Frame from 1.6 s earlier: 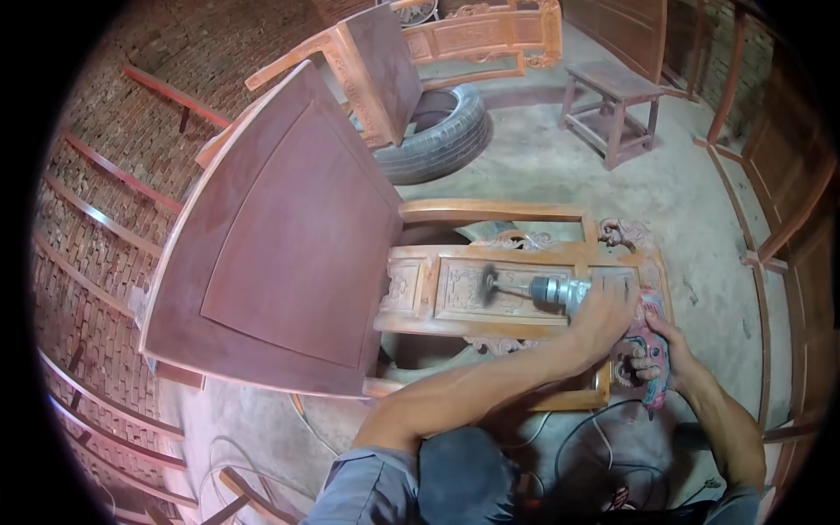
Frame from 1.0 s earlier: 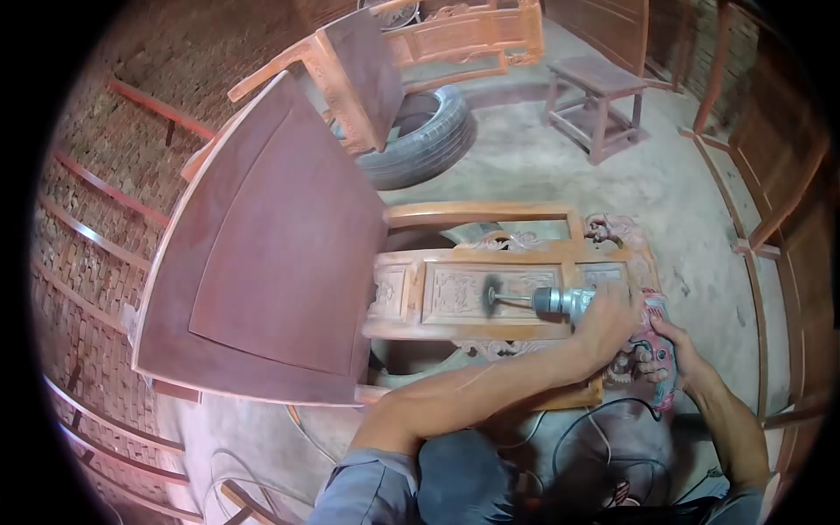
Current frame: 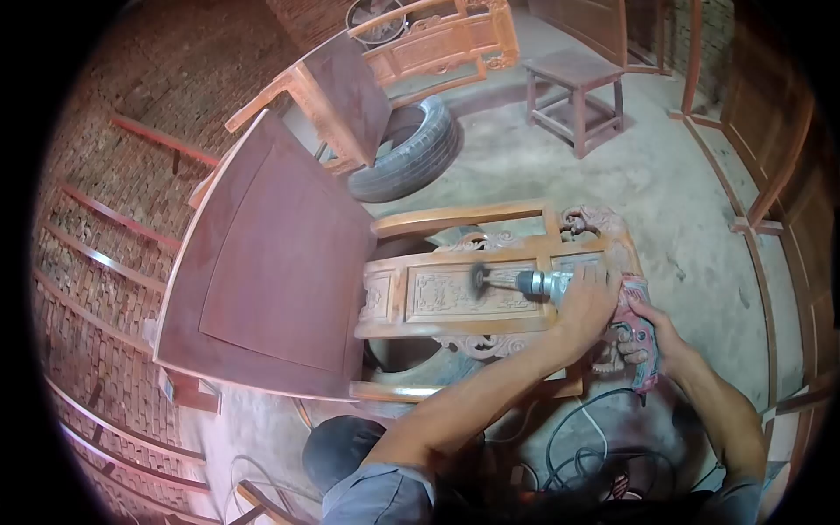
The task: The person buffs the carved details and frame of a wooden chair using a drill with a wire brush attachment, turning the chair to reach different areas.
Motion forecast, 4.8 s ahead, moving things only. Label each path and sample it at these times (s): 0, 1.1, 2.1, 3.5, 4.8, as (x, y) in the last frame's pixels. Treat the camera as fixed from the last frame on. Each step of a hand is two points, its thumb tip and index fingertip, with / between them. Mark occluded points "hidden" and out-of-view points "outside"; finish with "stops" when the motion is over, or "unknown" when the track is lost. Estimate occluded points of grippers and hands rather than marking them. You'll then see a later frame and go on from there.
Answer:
red electric drill with wire brush: (585, 289) (604, 295) (615, 288) (640, 286) (531, 239)
left hand: (606, 314)/(609, 281) (623, 295)/(625, 273) (637, 291)/(638, 267) (657, 283)/(659, 258) (550, 249)/(554, 226)
right hand: (637, 300)/(622, 324) (655, 295)/(644, 324) (666, 291)/(657, 317) (688, 283)/(679, 309) (578, 243)/(570, 267)

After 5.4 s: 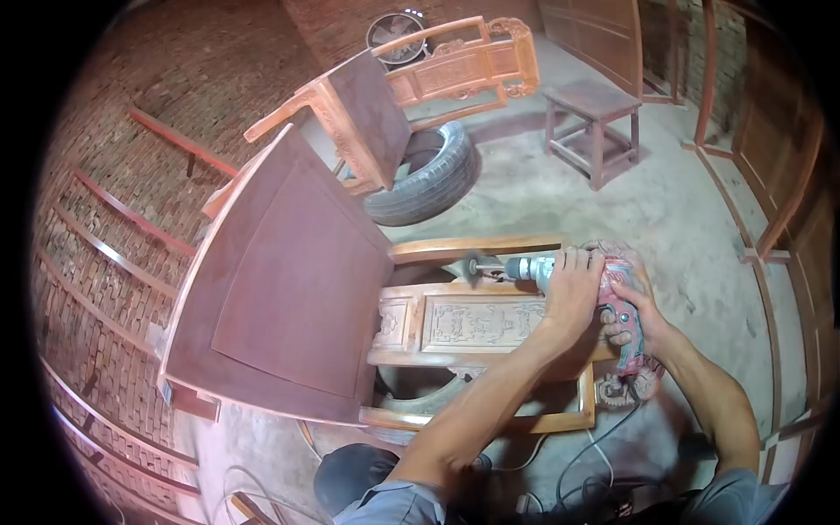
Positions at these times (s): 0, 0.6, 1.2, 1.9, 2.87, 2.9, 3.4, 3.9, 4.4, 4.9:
red electric drill with wire brush: (570, 273) (580, 278) (585, 286) (607, 286) (615, 285) (614, 284) (617, 288) (610, 287) (618, 295) (600, 295)
left hand: (590, 280)/(595, 258) (598, 288)/(605, 264) (601, 297)/(608, 269) (622, 294)/(629, 271) (632, 293)/(640, 268) (632, 293)/(640, 268) (635, 297)/(643, 275) (627, 298)/(634, 274) (637, 305)/(644, 282) (619, 306)/(625, 281)
right hand: (616, 282)/(609, 305) (624, 289)/(617, 311) (628, 295)/(620, 317) (650, 295)/(643, 320) (657, 297)/(649, 322) (657, 297)/(648, 322) (659, 301)/(650, 327) (652, 302)/(641, 324) (660, 310)/(649, 332) (642, 312)/(630, 331)

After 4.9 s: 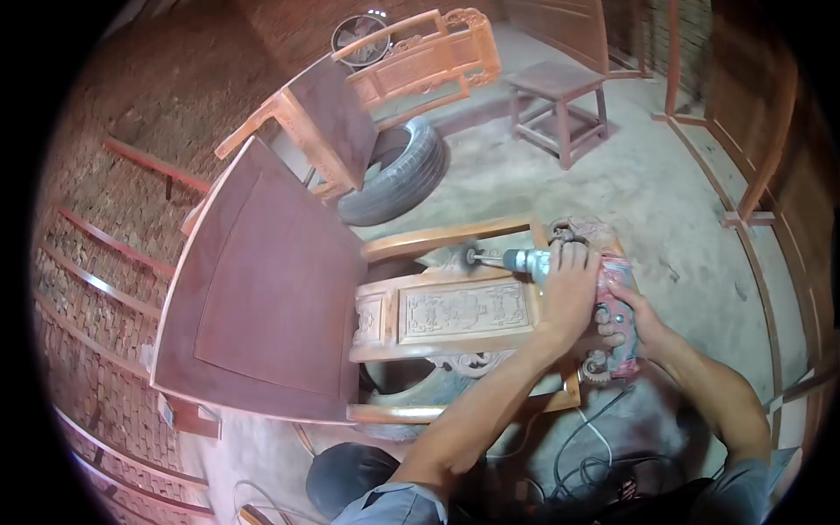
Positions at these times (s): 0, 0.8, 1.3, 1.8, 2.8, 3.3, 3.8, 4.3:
red electric drill with wire brush: (568, 269) (555, 278) (564, 374) (573, 364) (571, 360) (587, 351) (611, 359) (627, 354)
left hand: (589, 279)/(593, 252) (582, 291)/(581, 255) (579, 393)/(513, 384) (567, 354)/(560, 352) (560, 351)/(554, 342) (571, 346)/(576, 334) (603, 353)/(599, 344) (614, 348)/(614, 340)
right hand: (613, 282)/(604, 303) (603, 282)/(594, 303) (618, 376)/(601, 398) (623, 358)/(614, 383) (620, 351)/(614, 377) (636, 343)/(631, 366) (658, 354)/(651, 377) (671, 353)/(662, 375)

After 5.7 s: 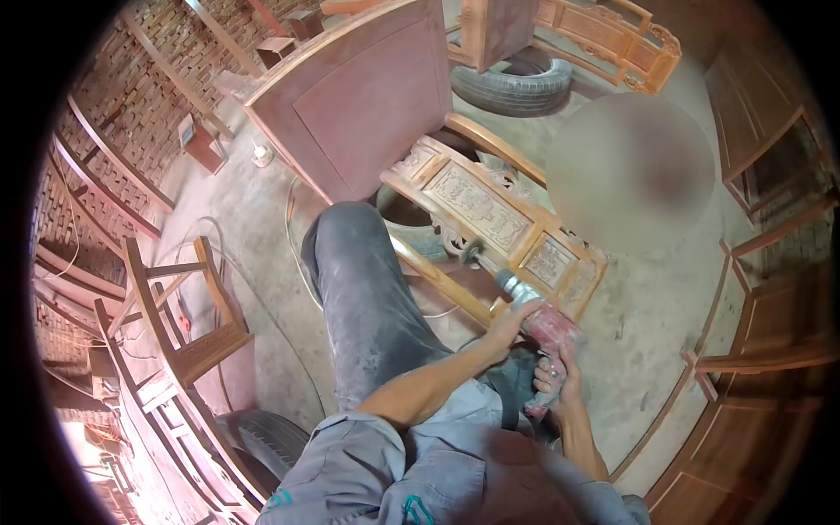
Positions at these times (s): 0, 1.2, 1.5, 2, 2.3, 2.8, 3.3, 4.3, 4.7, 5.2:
red electric drill with wire brush: (541, 316) (540, 321) (556, 326) (598, 309) (601, 308) (597, 311) (602, 302) (600, 318) (598, 320) (605, 318)
left hand: (537, 300)/(542, 306) (533, 308)/(537, 309) (554, 314)/(558, 316) (597, 298)/(600, 301) (600, 297)/(601, 299) (596, 299)/(598, 301) (607, 295)/(608, 298) (605, 312)/(605, 320) (602, 320)/(604, 327) (609, 320)/(611, 328)
right hand: (566, 347)/(548, 355) (563, 351)/(545, 359) (580, 353)/(563, 360) (618, 334)/(603, 341) (623, 332)/(608, 338) (622, 329)/(607, 339) (624, 322)/(608, 326) (622, 337)/(604, 343) (621, 341)/(606, 348) (626, 341)/(608, 350)

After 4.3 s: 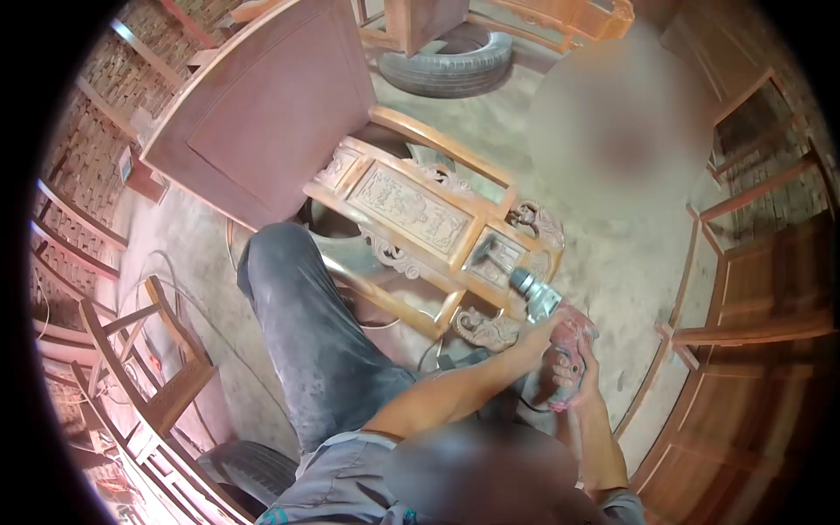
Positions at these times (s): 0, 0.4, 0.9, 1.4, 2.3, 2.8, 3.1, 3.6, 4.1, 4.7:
red electric drill with wire brush: (558, 316) (556, 318) (563, 317) (564, 320) (586, 306) (585, 309) (576, 302) (582, 305) (584, 320) (586, 320)
left hand: (563, 310)/(564, 317) (561, 317)/(564, 323) (567, 319)/(571, 325) (566, 319)/(571, 323) (583, 314)/(586, 309) (589, 315)/(591, 311) (580, 311)/(583, 306) (584, 310)/(587, 308) (586, 324)/(590, 321) (587, 325)/(594, 325)
right hand: (583, 336)/(565, 344) (583, 341)/(566, 350) (588, 341)/(570, 353) (590, 342)/(573, 354) (613, 324)/(599, 337) (616, 325)/(601, 339) (605, 319)/(592, 333) (611, 325)/(597, 339) (614, 338)/(598, 352) (613, 344)/(596, 355)

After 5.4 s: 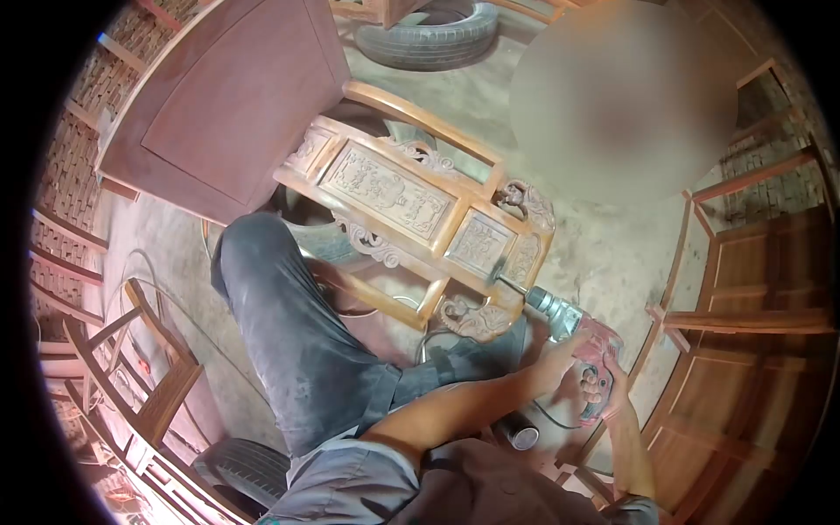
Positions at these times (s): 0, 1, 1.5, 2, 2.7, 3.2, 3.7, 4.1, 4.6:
red electric drill with wire brush: (581, 331) (572, 323) (571, 316) (562, 310) (571, 314) (558, 316) (559, 308) (562, 292) (559, 300)
left hand: (586, 335)/(592, 332) (578, 324)/(577, 330) (578, 318)/(576, 323) (564, 321)/(566, 318) (572, 338)/(575, 320) (556, 345)/(565, 323) (562, 333)/(564, 313) (564, 298)/(565, 293) (558, 325)/(562, 299)
right hand: (610, 350)/(592, 360) (598, 350)/(579, 354) (597, 345)/(578, 352) (591, 338)/(572, 351) (603, 337)/(586, 354) (589, 344)/(573, 362) (590, 333)/(572, 355) (591, 319)/(575, 337) (589, 326)/(568, 343)

